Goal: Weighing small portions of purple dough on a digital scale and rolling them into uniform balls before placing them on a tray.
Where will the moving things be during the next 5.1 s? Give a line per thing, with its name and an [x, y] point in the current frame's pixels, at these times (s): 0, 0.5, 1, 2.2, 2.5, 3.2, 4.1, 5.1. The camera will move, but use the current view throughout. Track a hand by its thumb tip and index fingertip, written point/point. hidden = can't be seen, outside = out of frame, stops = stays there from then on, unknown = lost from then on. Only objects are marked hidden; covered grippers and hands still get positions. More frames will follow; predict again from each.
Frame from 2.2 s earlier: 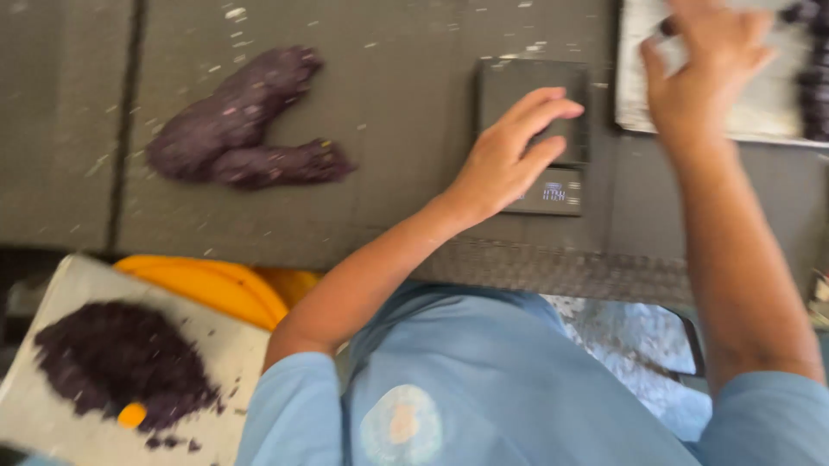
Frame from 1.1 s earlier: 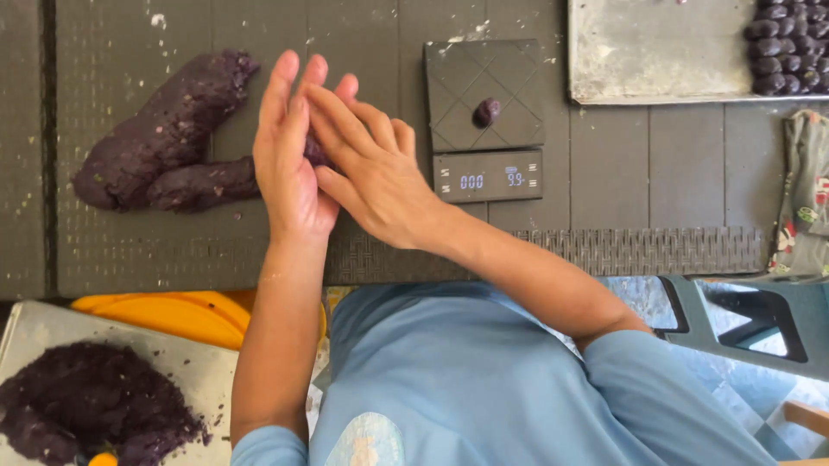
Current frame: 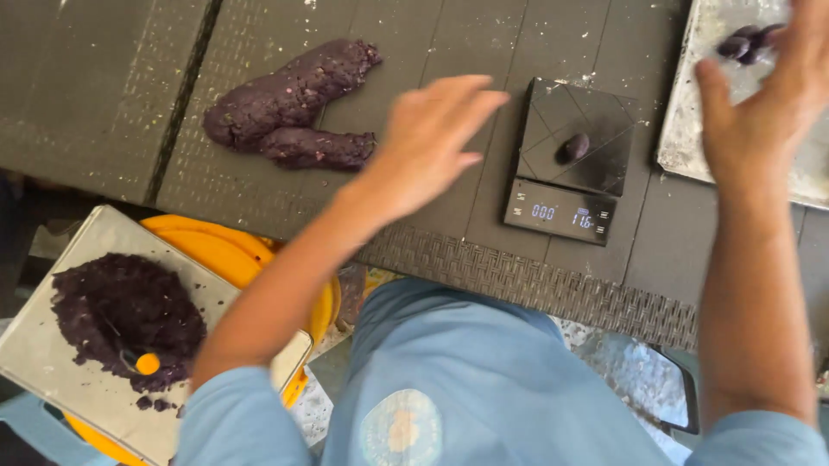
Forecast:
thin purple dough log: [324, 149] [325, 166] [358, 181] [384, 192] [384, 187] [381, 120] [373, 176] [433, 171]
left hand: [470, 166]/[494, 102] [405, 201]/[411, 155] [451, 206]/[426, 139] [440, 183]/[437, 142] [481, 175]/[459, 130] [478, 54]/[453, 4] [444, 169]/[435, 178] [463, 146]/[532, 164]
right hand: [698, 62]/outside [714, 198]/[768, 181] [707, 210]/[757, 187] [702, 208]/[728, 178] [709, 205]/[735, 175] [715, 206]/[749, 183] [446, 166]/[455, 170] [460, 270]/[418, 155]

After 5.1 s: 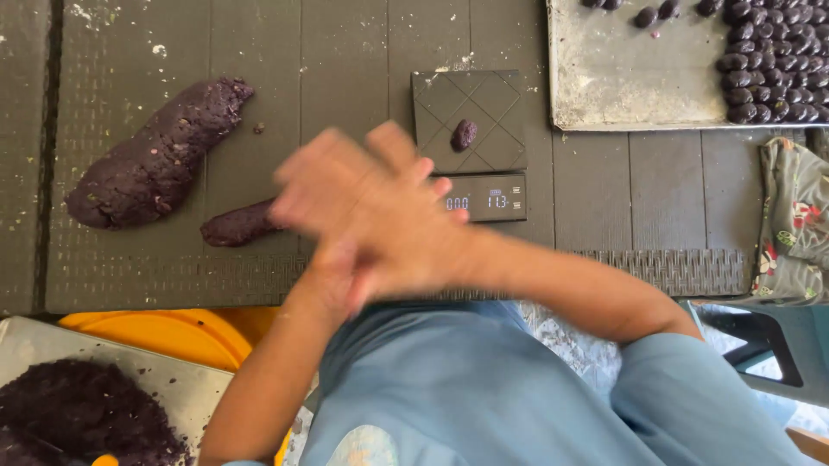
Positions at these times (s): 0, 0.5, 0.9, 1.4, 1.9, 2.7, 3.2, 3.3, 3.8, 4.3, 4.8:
purple dough ball: [464, 133] [506, 123] [415, 149] [243, 207] [343, 174] [483, 127] [483, 127] [483, 127] [483, 127] [486, 122] [400, 170]
purple dough ball: hidden hidden hidden hidden hidden hidden hidden [351, 177] [399, 155] [449, 131] [472, 115]
left hand: [346, 168]/[425, 166] [491, 155]/[510, 103] [422, 156]/[421, 142] [235, 185]/[249, 151] [363, 253]/[357, 173] [323, 182]/[318, 176] [318, 190]/[318, 192] [309, 169]/[305, 142] [344, 148]/[426, 137] [462, 133]/[474, 97] [408, 171]/[405, 155]
right hand: [354, 309]/[287, 196] [501, 125]/[504, 112] [416, 152]/[436, 122] [322, 180]/[328, 174] [301, 336]/[244, 218] [332, 216]/[333, 174] [353, 193]/[364, 191] [340, 183]/[341, 175] [322, 310]/[263, 168] [480, 129]/[490, 106] [406, 167]/[409, 116]

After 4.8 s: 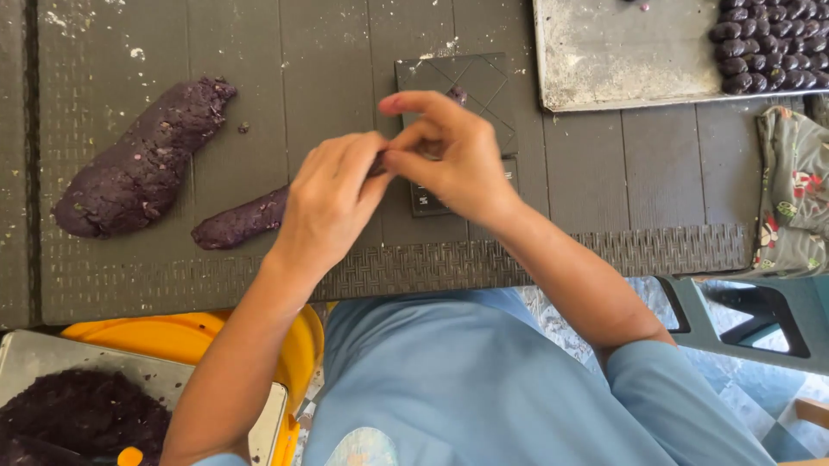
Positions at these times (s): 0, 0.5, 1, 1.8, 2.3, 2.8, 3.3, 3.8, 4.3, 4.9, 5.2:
thin purple dough log: [259, 216] [259, 216] [259, 216] [259, 216] [259, 216] [259, 216] [259, 216] [236, 219] stops
purple dough ball: [381, 159] [228, 217] hidden hidden [443, 112] [443, 112] hidden hidden hidden hidden hidden
purple dough ball: [456, 97] [456, 97] [456, 97] [299, 164] [204, 205] [308, 163] [396, 128] [473, 97] stops
purple dough ball: hidden hidden hidden hidden hidden hidden hidden hidden [277, 186] [382, 142] [431, 121]
left hand: [389, 160]/[383, 144] [229, 193]/[248, 167] [315, 135]/[397, 130] [390, 126]/[394, 118] [185, 190]/[209, 176] [300, 247]/[357, 132] [449, 116]/[473, 85] [301, 203]/[286, 192] [250, 157]/[237, 109] [357, 157]/[432, 142] [449, 126]/[450, 86]
right hand: [387, 156]/[386, 103] [277, 175]/[273, 136] [360, 251]/[297, 153] [389, 137]/[404, 95] [292, 204]/[305, 202] [277, 329]/[184, 206] outside [297, 206]/[308, 184] [292, 189]/[278, 167] [293, 357]/[225, 246] [466, 93]/[476, 80]

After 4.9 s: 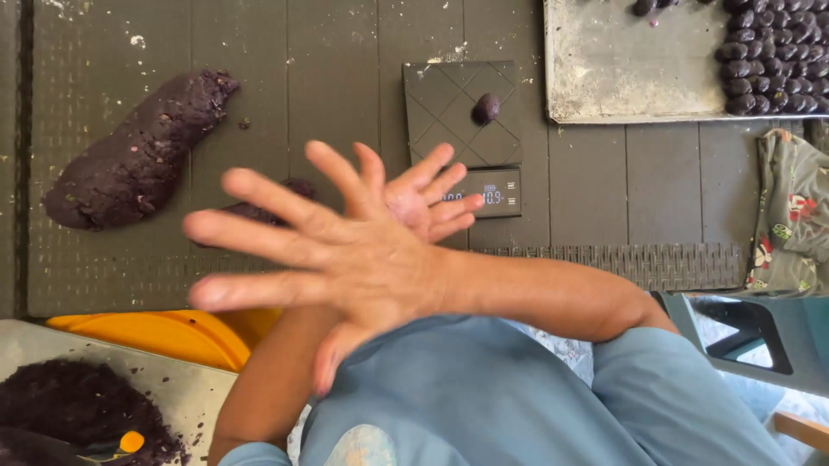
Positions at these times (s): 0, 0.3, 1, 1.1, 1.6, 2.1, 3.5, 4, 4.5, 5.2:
thin purple dough log: [253, 211] [253, 211] [253, 211] [253, 211] [253, 211] [253, 211] [253, 211] [253, 211] [229, 225] [237, 223]
purple dough ball: [486, 109] [484, 107] [274, 180] [289, 175] [365, 147] [436, 122] [468, 128] hidden hidden hidden
purple dough ball: [395, 152] [444, 134] [456, 135] [456, 135] [456, 135] [469, 123] hidden [465, 126] [469, 117] [469, 117]
left hand: [369, 167]/[444, 153] [463, 140]/[466, 100] [297, 168]/[298, 167] [235, 171]/[245, 173] [284, 297]/[275, 182] [454, 140]/[452, 101] [305, 188]/[349, 141] [465, 145]/[483, 114] [296, 208]/[284, 192] [276, 157]/[278, 114]
right hand: [298, 369]/[231, 253] [479, 106]/[489, 93] [343, 170]/[343, 151] [298, 191]/[297, 191] [269, 362]/[176, 239] [462, 131]/[466, 110] [260, 348]/[183, 215] [557, 32]/[558, 41] [290, 211]/[305, 194] [318, 201]/[304, 135]

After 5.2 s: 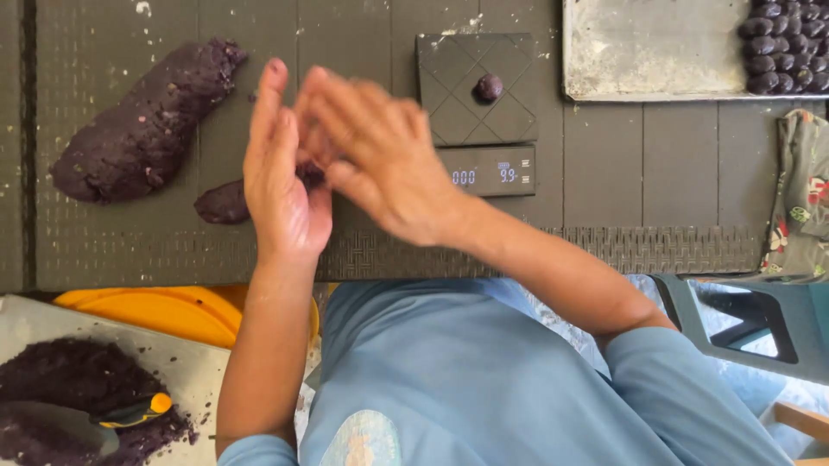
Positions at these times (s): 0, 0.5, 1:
purple dough ball: [310, 173] [396, 122] [478, 75]
left hand: [287, 115]/[287, 72] [340, 113]/[414, 98] [411, 93]/[431, 63]
right hand: [329, 164]/[315, 93] [352, 261]/[281, 142] [440, 30]/[423, 3]

